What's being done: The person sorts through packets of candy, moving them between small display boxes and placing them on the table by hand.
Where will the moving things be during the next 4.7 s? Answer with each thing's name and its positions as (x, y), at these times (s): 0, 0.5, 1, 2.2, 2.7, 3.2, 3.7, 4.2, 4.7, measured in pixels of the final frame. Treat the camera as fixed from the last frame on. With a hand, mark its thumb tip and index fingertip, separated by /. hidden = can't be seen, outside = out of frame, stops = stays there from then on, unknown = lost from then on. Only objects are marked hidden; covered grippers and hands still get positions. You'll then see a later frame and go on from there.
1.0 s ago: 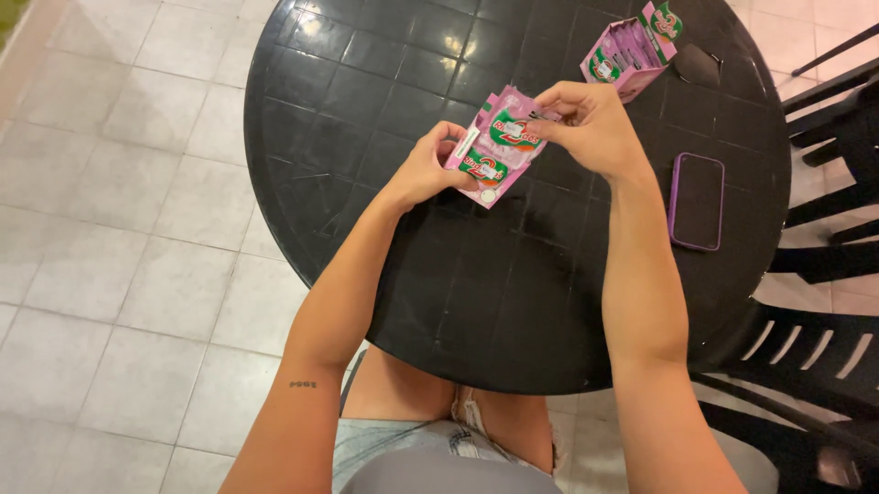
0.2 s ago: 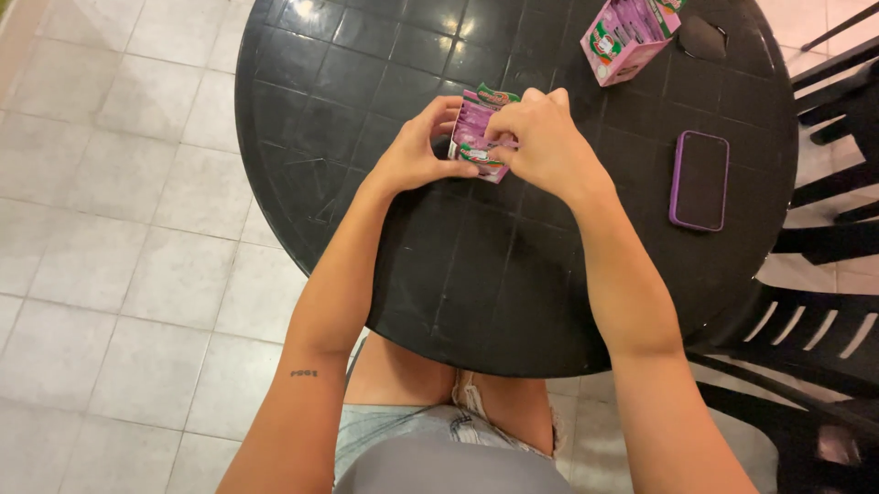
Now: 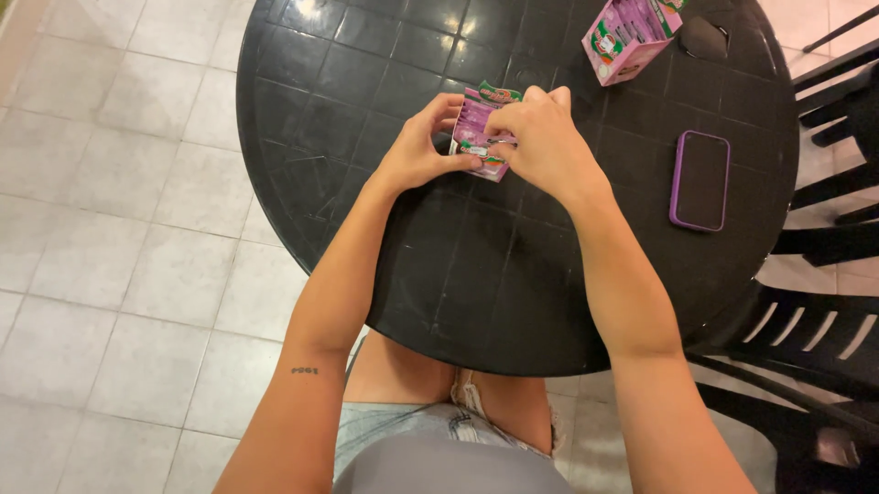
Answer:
pink candy display box: (482, 136) (481, 132) (481, 132) (484, 126) stops
right hand: (493, 149)/(493, 146) (491, 127)/(493, 135) (495, 143)/(487, 147) (467, 157)/(481, 158) (460, 144)/(463, 137) (458, 139)/(464, 137) (492, 183)/(510, 58) (486, 173)/(484, 110) (483, 175)/(481, 117)

